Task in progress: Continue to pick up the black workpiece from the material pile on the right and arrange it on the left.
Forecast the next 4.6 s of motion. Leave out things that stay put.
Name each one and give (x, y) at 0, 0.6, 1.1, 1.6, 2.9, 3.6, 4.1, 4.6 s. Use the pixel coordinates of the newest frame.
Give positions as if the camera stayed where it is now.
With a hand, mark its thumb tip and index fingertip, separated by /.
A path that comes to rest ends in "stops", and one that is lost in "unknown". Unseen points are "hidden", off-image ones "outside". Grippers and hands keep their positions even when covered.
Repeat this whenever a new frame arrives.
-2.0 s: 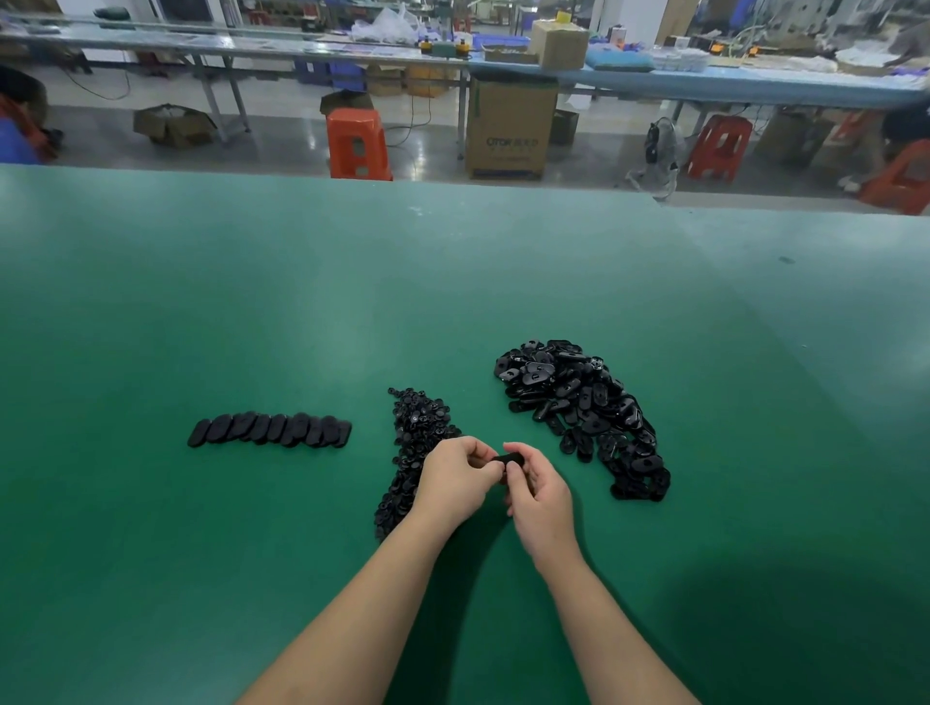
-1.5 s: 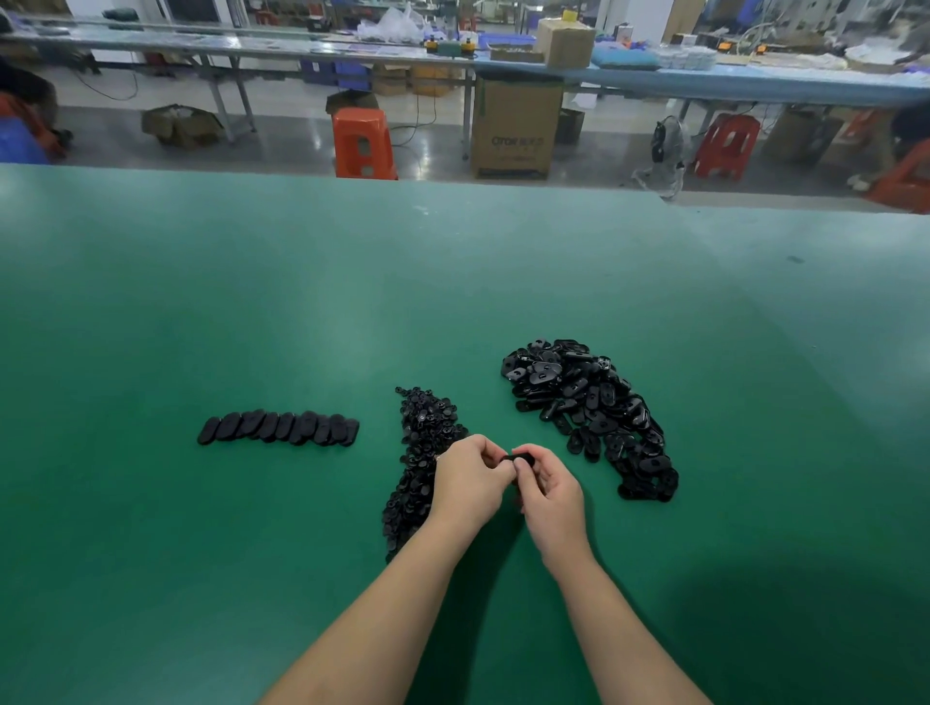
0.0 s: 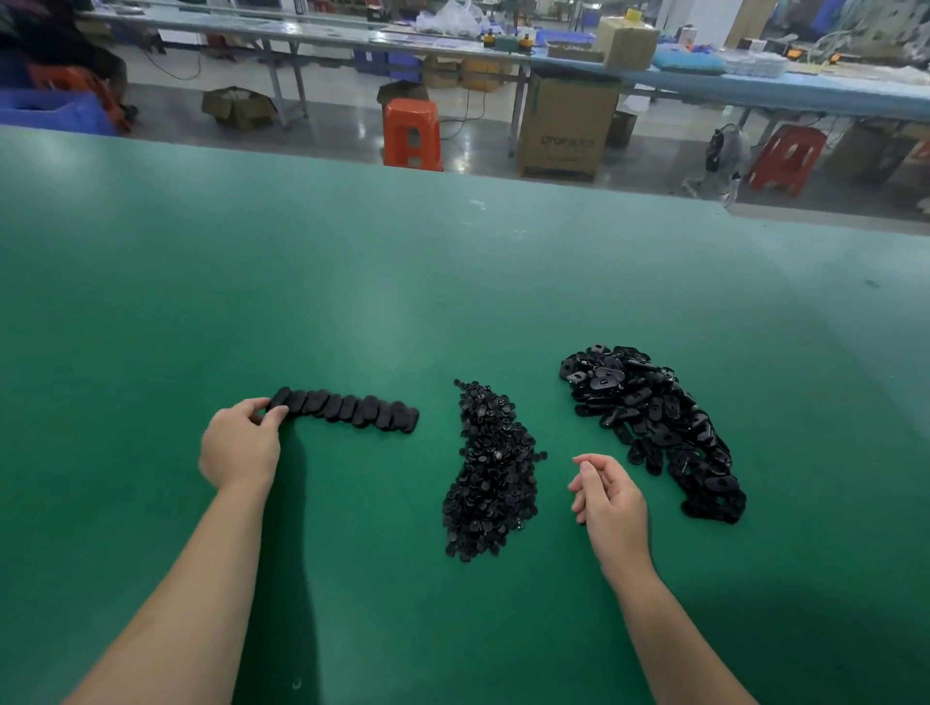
black oval plastic shell: hidden hidden hidden hidden (615, 443) (573, 463) stops
small black plastic button: hidden hidden hidden hidden hidden (461, 441) (453, 435) (528, 439)
left hand: (278, 404)/(267, 404) (396, 407)/(398, 410) (462, 440)/(462, 443) (458, 440)/(457, 447) (458, 440)/(456, 445) (456, 437)/(455, 445) (452, 440)/(459, 431) (522, 441)/(528, 436)
right hand: (585, 467)/(571, 466) (583, 469)/(571, 467) (580, 471)/(569, 469) (628, 453)/(638, 432) (614, 450)/(619, 432) (583, 467)/(575, 462) (580, 467)/(574, 459) (578, 465)/(569, 453)

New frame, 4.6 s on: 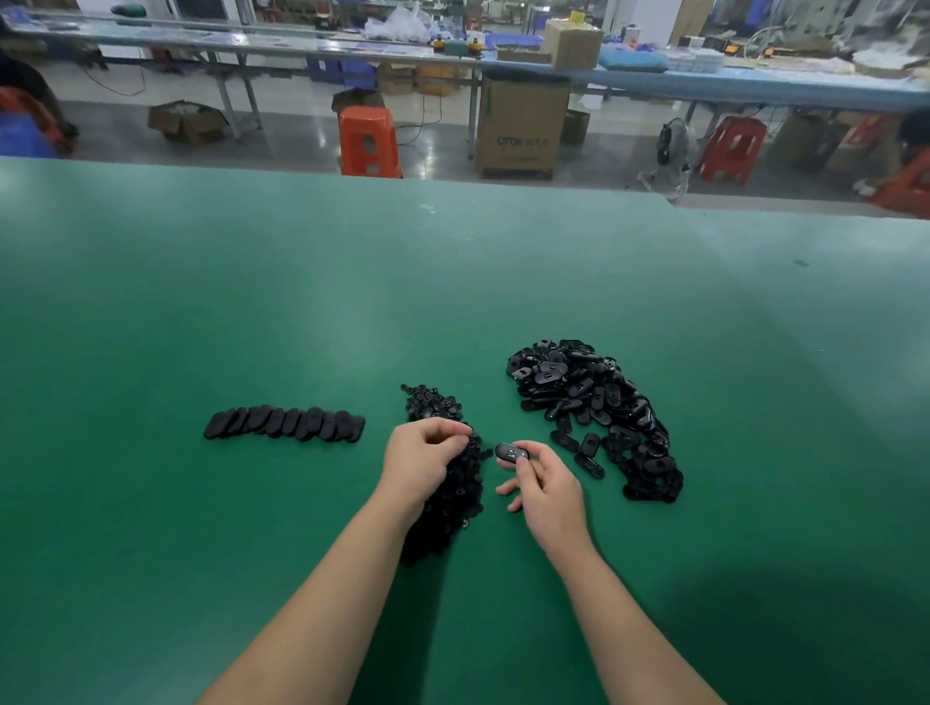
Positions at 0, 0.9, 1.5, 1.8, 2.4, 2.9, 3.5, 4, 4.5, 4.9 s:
black oval plastic shell: (511, 454) (523, 453) (528, 453) (524, 455) (528, 455) (530, 456) (519, 452) (295, 414) stops
small black plastic button: (469, 438) (517, 448) hidden hidden hidden hidden hidden hidden hidden hidden
left hand: (464, 440)/(469, 434) (516, 444)/(513, 448) (514, 449)/(514, 449) (515, 454)/(509, 441) (515, 458)/(521, 461) (517, 457)/(519, 460) (509, 455)/(515, 440) (296, 423)/(287, 428) (341, 424)/(342, 423) (406, 438)/(405, 431)

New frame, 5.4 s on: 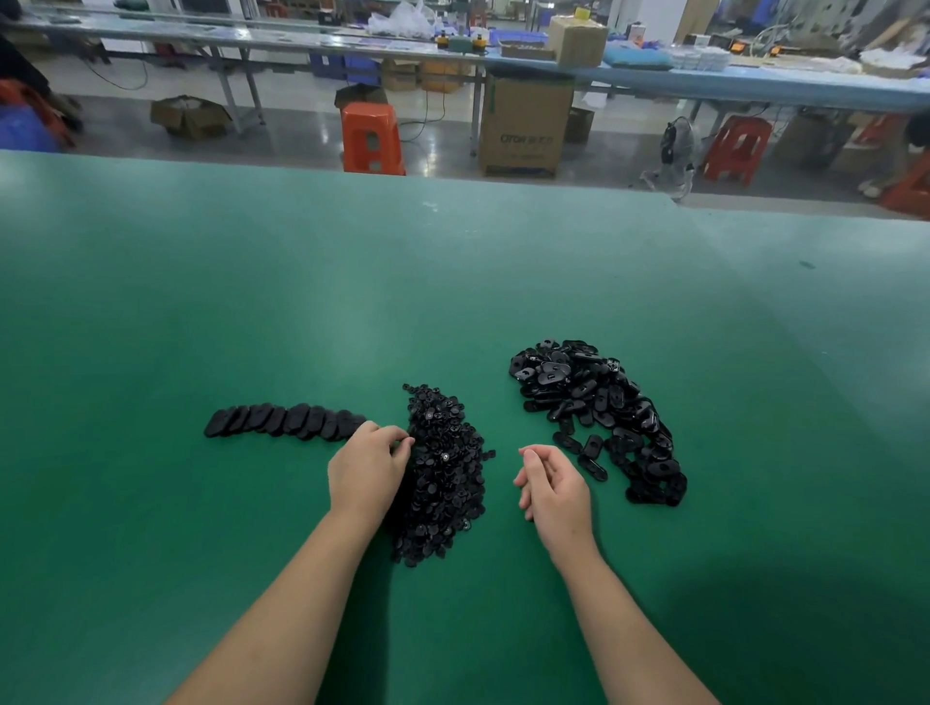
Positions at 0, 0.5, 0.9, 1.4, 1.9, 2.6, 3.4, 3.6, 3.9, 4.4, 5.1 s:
black oval plastic shell: (568, 442) (568, 442) (568, 442) (568, 442) (568, 442) (558, 447) (514, 464) (522, 461) (527, 465) (532, 458) (530, 455)
small black plastic button: hidden hidden hidden hidden (405, 451) (410, 453) (396, 447) (392, 444) (388, 443) (388, 442) (521, 450)
left hand: (404, 435)/(405, 441) (406, 443)/(412, 440) (377, 459)/(404, 419) (386, 456)/(395, 442) (395, 450)/(399, 447) (404, 454)/(403, 454) (391, 449)/(394, 454) (388, 448)/(392, 456) (385, 446)/(389, 450) (383, 446)/(393, 438) (513, 454)/(526, 451)
right hand: (528, 455)/(516, 461) (526, 456)/(514, 464) (526, 456)/(514, 466) (526, 458)/(515, 463) (516, 465)/(507, 462) (557, 448)/(561, 439) (522, 468)/(511, 466) (520, 466)/(533, 448) (520, 469)/(526, 461) (542, 458)/(531, 449) (539, 463)/(526, 447)

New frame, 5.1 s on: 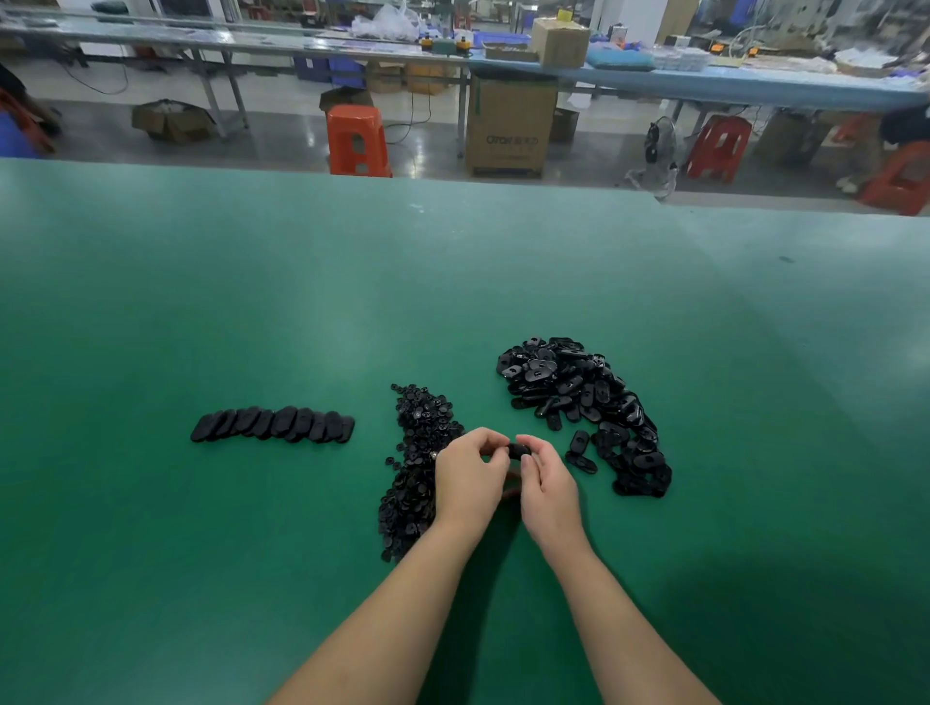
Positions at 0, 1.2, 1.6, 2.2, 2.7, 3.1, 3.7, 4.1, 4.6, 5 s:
black oval plastic shell: (517, 451) (522, 450) (521, 450) (520, 454) (518, 455) (445, 422) (309, 421) stops
left hand: (501, 450)/(513, 447) (511, 450)/(515, 449) (512, 453)/(513, 454) (506, 456)/(513, 454) (505, 456)/(514, 444) (440, 433)/(437, 418) (311, 426)/(297, 424) (383, 441)/(387, 443) (385, 451)/(386, 454) (380, 453)/(378, 459)
right hand: (527, 459)/(513, 443) (527, 453)/(516, 453) (526, 455)/(514, 455) (521, 454)/(515, 456) (523, 453)/(513, 460) (521, 449)/(513, 447) (514, 451)/(509, 449) (515, 454)/(508, 452) (507, 462)/(500, 460) (571, 453)/(577, 445)

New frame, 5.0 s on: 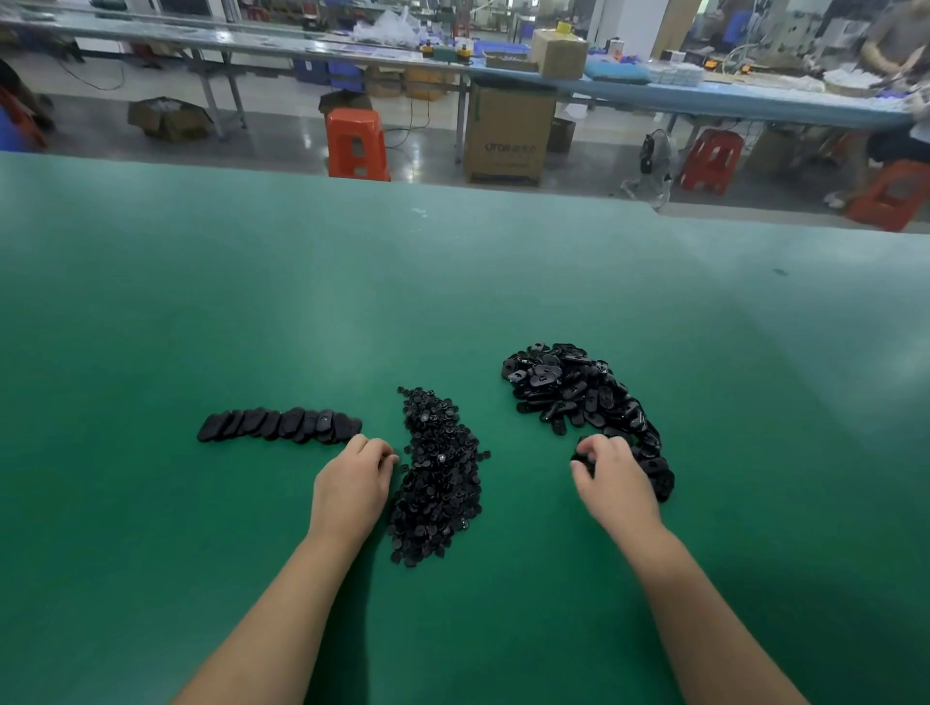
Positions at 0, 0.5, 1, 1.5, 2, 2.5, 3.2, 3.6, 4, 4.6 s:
black oval plastic shell: (584, 462) (555, 463) (510, 450) (520, 455) (516, 456) (523, 453) (517, 455) (519, 452) stops
small black plastic button: (397, 461) hidden hidden hidden (382, 445) (386, 451) (399, 444) (507, 446) hidden hidden
left hand: (388, 455)/(386, 461) (387, 454)/(385, 460) (376, 457)/(386, 449) (375, 457)/(383, 450) (378, 451)/(382, 442) (381, 456)/(390, 455) (392, 448)/(402, 446) (498, 447)/(508, 441) (505, 448)/(513, 451) (520, 450)/(512, 442)
right hand: (576, 458)/(582, 450) (562, 462)/(557, 457) (511, 454)/(504, 453) (520, 467)/(517, 442) (518, 469)/(511, 452) (517, 462)/(513, 455) (526, 461)/(520, 452) (525, 460)/(514, 450) (526, 458)/(517, 451) (535, 459)/(521, 453)

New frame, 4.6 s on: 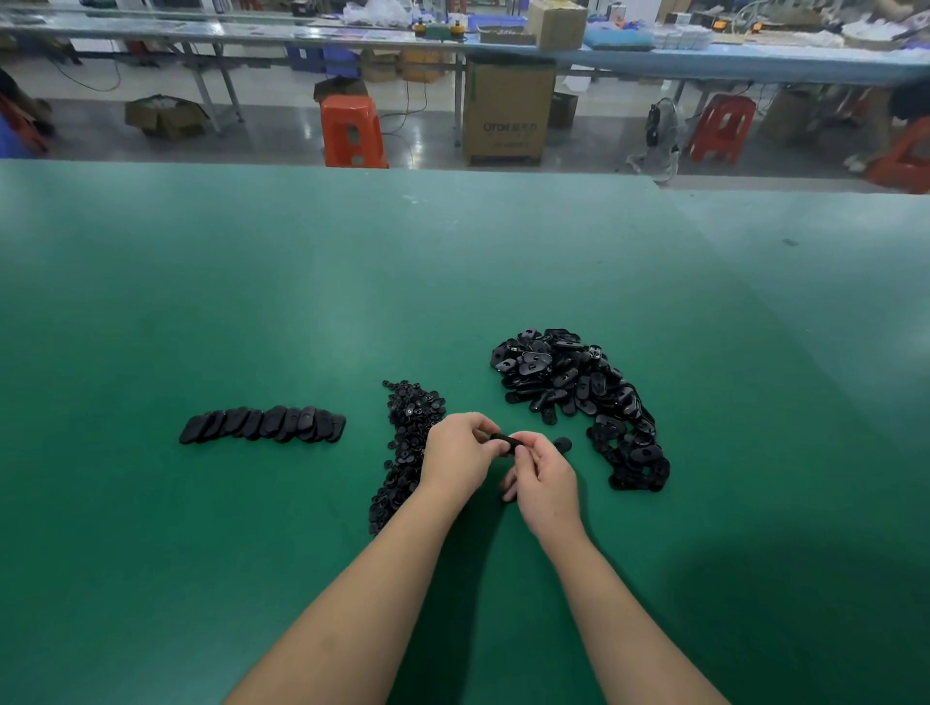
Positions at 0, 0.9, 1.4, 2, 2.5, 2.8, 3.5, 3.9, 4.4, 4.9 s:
black oval plastic shell: (507, 442) (512, 447) (516, 445) (443, 429) (254, 421) stops
black oval plastic shell: (561, 445) (561, 445) (561, 445) (561, 445) (561, 445) (561, 445) (561, 445) (561, 445) (547, 460) (523, 461)
left hand: (505, 442)/(498, 434) (501, 449)/(499, 452) (499, 446)/(507, 446) (440, 434)/(437, 423) (252, 425)/(240, 426) (277, 418)/(275, 414) (382, 443)/(386, 445) (381, 442)/(375, 452) (378, 446)/(373, 458) (374, 435)/(375, 446)
right hand: (522, 450)/(507, 445) (520, 452)/(504, 444) (518, 449)/(512, 445) (520, 443)/(514, 436) (514, 446)/(505, 445) (513, 445)/(504, 446) (511, 449)/(502, 448) (507, 451)/(499, 448) (551, 460)/(557, 452) (524, 462)/(524, 466)

